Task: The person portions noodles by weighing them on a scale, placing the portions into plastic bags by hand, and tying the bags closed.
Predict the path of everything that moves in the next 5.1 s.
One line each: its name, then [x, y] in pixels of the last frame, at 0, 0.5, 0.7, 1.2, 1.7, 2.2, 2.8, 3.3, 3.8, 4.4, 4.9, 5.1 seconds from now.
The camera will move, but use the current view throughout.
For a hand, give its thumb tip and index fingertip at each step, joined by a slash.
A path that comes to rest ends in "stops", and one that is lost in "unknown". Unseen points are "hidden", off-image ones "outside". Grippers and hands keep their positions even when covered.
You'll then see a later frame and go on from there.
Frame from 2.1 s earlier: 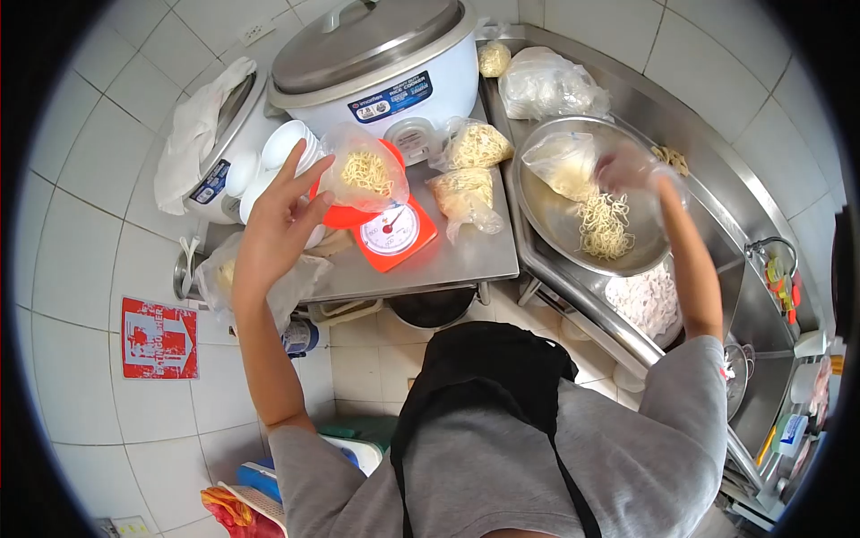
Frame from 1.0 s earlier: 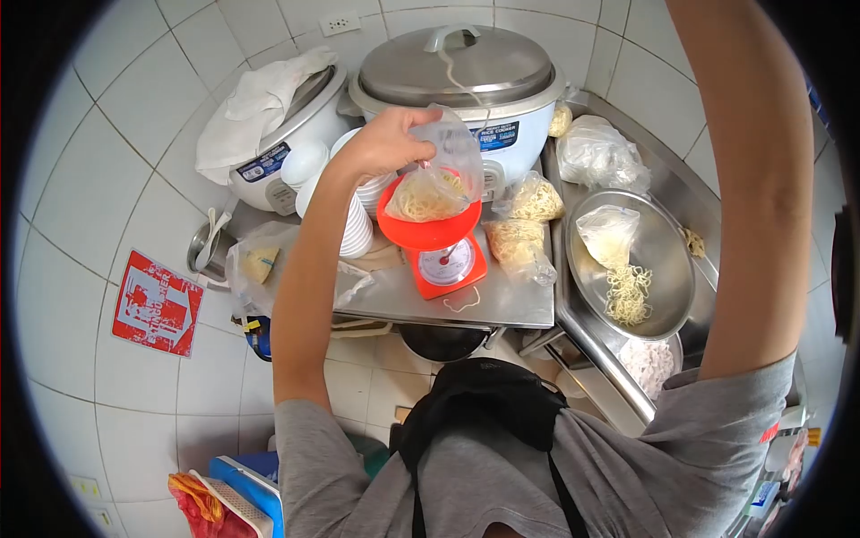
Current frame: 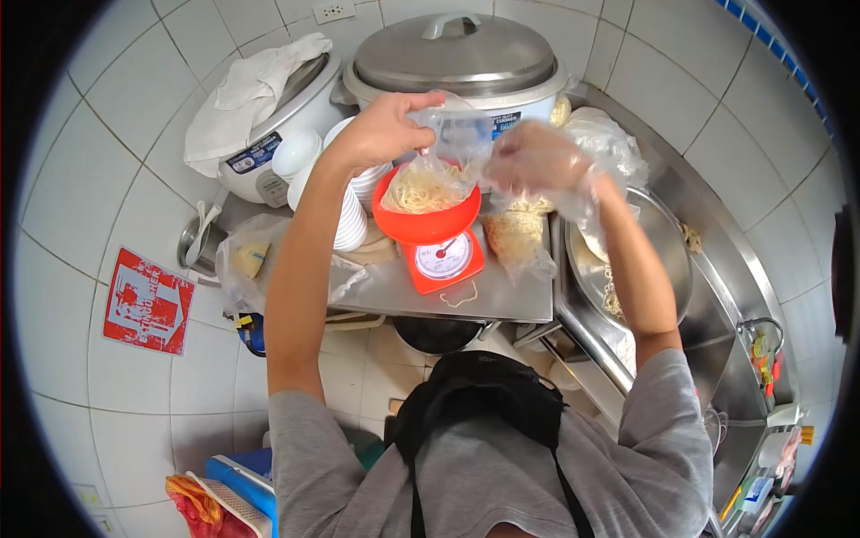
clear plastic bag of noodles: [430, 175] [441, 183] [467, 206] [461, 219] [456, 212] [457, 206] [442, 216] stops
short noodle strand: [460, 299] [460, 299] [460, 299] [474, 312] hidden hidden hidden hidden hidden hidden hidden hidden
long noodle strand: hidden hidden hidden hidden hidden hidden hidden hidden hidden [638, 270] [688, 213] [695, 226]
left hand: [429, 140]/[444, 103] [432, 174]/[451, 131] [456, 216]/[477, 174] [414, 250]/[413, 201] [429, 243]/[435, 204] [445, 213]/[447, 166] [384, 235]/[394, 231] [376, 255]/[386, 249] [336, 273]/[354, 256] [309, 282]/[324, 261] [441, 291]/[431, 263] [459, 285]/[464, 263]
right hand: [477, 168]/[494, 173] [485, 307]/[483, 289] [470, 313]/[465, 294] [473, 315]/[468, 305] [504, 307]/[510, 290] [470, 196]/[472, 178] [478, 227]/[478, 221] [545, 226]/[537, 211] [600, 296]/[598, 284] [654, 274]/[654, 273] [712, 193]/[717, 208] [709, 191]/[716, 208]

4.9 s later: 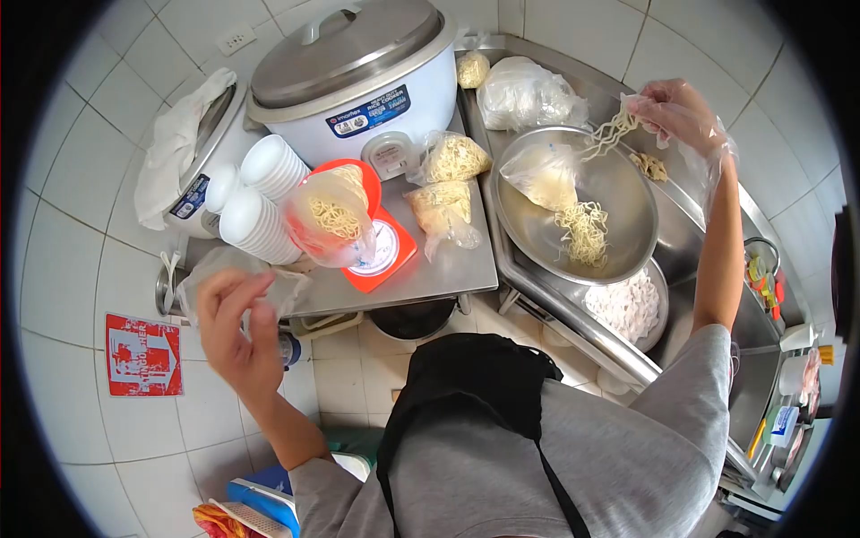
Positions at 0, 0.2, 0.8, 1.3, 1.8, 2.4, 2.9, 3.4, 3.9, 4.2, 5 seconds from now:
clear plastic bag of noodles: [332, 215] [332, 215] [332, 210] [331, 202] [326, 183] [341, 202] [340, 205] [340, 205] [340, 205] [340, 205] [535, 132]
long noodle strand: [609, 134] [620, 147] [577, 80] [259, 76] [264, 122] hidden hidden hidden hidden hidden hidden
left hand: [268, 298]/[262, 274] [299, 286]/[295, 265] [327, 251]/[324, 233] [301, 206]/[303, 157] [279, 174]/[299, 135] [302, 214]/[307, 185] [344, 250]/[339, 213] [298, 238]/[286, 195] [343, 205]/[320, 159] [339, 269]/[277, 210] [473, 59]/[474, 49]
right hand: [632, 103]/[645, 120] [627, 102]/[643, 120] outside/[599, 20] outside [229, 83]/[261, 80] [554, 204]/[559, 205] [564, 254]/[564, 241] [593, 189]/[593, 184] [632, 141]/[629, 141] [630, 177]/[622, 169] [474, 88]/[474, 61]

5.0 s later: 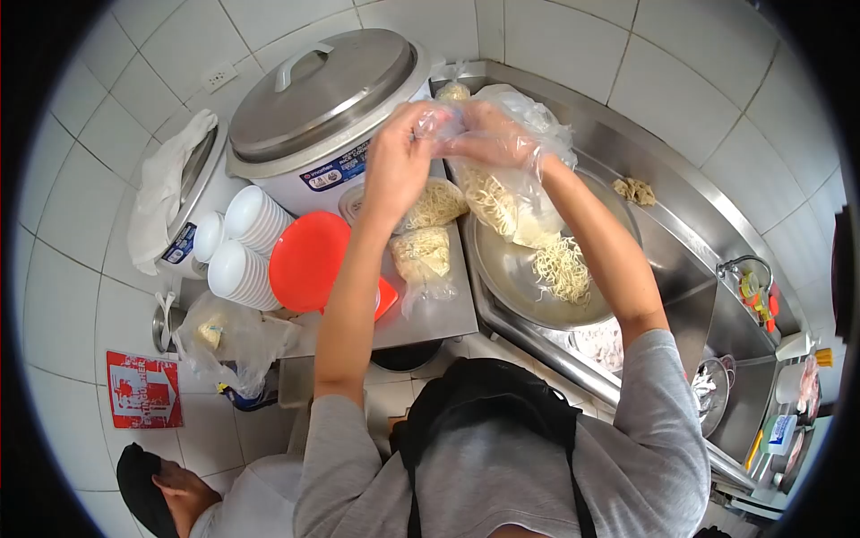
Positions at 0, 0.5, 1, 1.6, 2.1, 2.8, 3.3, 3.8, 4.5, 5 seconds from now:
clear plastic bag of noodles: [501, 195] [457, 147] [473, 166] stops
clear plastic bag of noodles: [540, 229] [540, 229] [540, 229] [527, 217] [528, 217] [521, 226] stops
pile of loose yellow noodles: [560, 268] [560, 268] [560, 268] [562, 275] [561, 279] [529, 220] [526, 220] [521, 224] stops
left hand: [433, 120]/[436, 107] [428, 299]/[419, 263] [408, 298]/[396, 266] [489, 206]/[500, 207] [507, 205]/[521, 183] [512, 230]/[519, 208] [504, 216]/[515, 210] [504, 222]/[514, 200] [507, 225]/[521, 198] [510, 219]/[519, 190]
right hand: [440, 147]/[440, 112] [449, 93]/[463, 98] [449, 157]/[450, 147] [558, 257]/[567, 234] [578, 277]/[569, 260] [532, 228]/[529, 208] [556, 250]/[556, 242] [566, 266]/[564, 260] [548, 201]/[542, 194] [562, 266]/[562, 259]

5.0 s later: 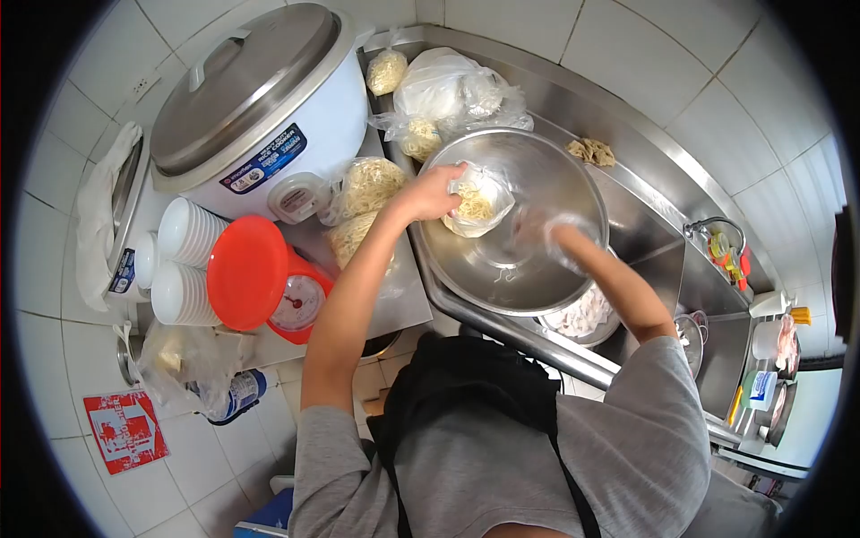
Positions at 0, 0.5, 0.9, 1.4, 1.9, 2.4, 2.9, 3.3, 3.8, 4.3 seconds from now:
clear plastic bag of noodles: [476, 203] [472, 202] [473, 202] [475, 203] [473, 215] [457, 215] [208, 259] [221, 288] [242, 299] [232, 292]
left hand: [454, 198]/[464, 163] [450, 201]/[459, 166] [450, 202]/[459, 167] [450, 204]/[462, 168] [463, 209]/[467, 180] [450, 199]/[450, 182] [160, 283]/[152, 222] [229, 336]/[207, 281] [240, 324]/[231, 285] [215, 323]/[212, 294]
right hand: [518, 240]/[518, 232] [511, 273]/[511, 272] [503, 283]/[504, 281] [533, 320]/[523, 307] [498, 211]/[487, 195] [495, 149]/[503, 157] [216, 164]/[229, 157] [223, 220]/[230, 211] [230, 254]/[201, 244] [194, 245]/[176, 230]

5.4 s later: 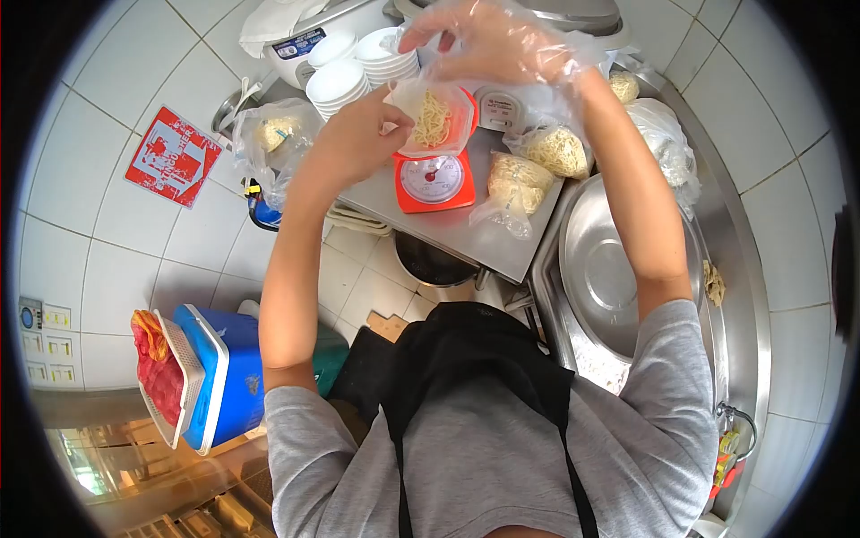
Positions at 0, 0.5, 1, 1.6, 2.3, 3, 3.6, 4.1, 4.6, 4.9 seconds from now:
tied plastic bag of noodles: [275, 133] [275, 133] [275, 133] [275, 133] [275, 133] [276, 116] [262, 158] [241, 145] [209, 189] [206, 201]
large clear plastic bag with label: [277, 145] [277, 145] [277, 145] [277, 145] [277, 145] [301, 153] [265, 161] [277, 143] [265, 131] [265, 131]
left hand: [398, 130]/[403, 118] [410, 137]/[434, 134] [421, 158]/[429, 141] [394, 126]/[396, 77] [279, 138]/[281, 133] [287, 132]/[279, 124] [255, 168]/[262, 143] [227, 147]/[246, 140] [190, 194]/[221, 175] [190, 200]/[212, 178]
right hand: [434, 65]/[411, 42] [447, 86]/[429, 69] [509, 135]/[503, 116] [426, 89]/[442, 79] [547, 109]/[563, 81] [313, 224]/[307, 203] [303, 155]/[304, 149] [311, 104]/[311, 91] [294, 101]/[298, 89] [299, 90]/[304, 81]

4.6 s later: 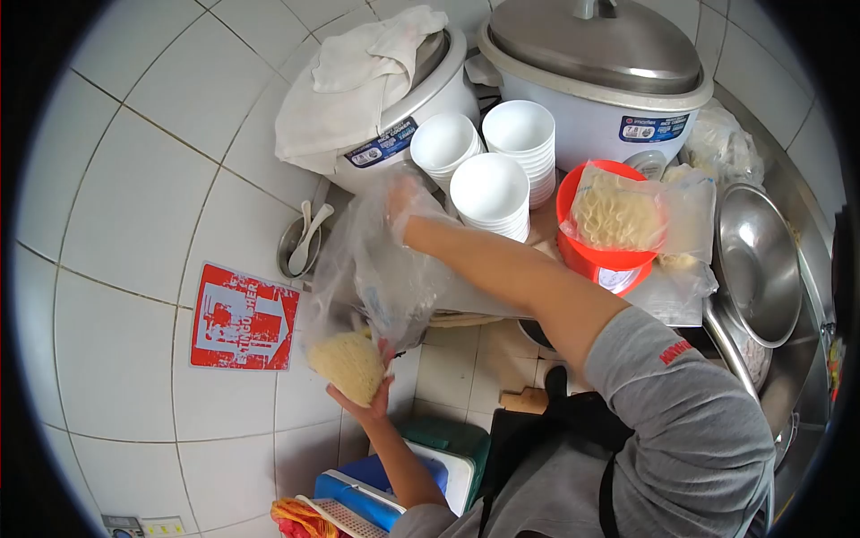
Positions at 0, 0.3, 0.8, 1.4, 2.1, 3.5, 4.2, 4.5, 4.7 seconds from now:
tied plastic bag of noodles: [347, 364] [359, 386] [382, 262] [334, 296] [711, 356] [748, 289] [747, 294] [757, 288] [758, 287]
large clear plastic bag with label: [376, 266] [375, 265] [390, 253] [400, 247] [394, 251] stops
left hand: [322, 380]/[353, 341] [331, 389]/[355, 355] [367, 266]/[377, 255] [304, 308]/[340, 267] [690, 383]/[717, 324] [755, 276]/[751, 279] [753, 287]/[751, 285] [761, 273]/[762, 268] [761, 273]/[764, 270]
right hand: [402, 219]/[396, 202] [401, 203]/[399, 189] [402, 238]/[403, 231] [397, 254]/[396, 244] [737, 325]/[722, 301] [760, 280]/[760, 276] [757, 290]/[757, 281] [757, 281]/[756, 277] [755, 277]/[753, 274]

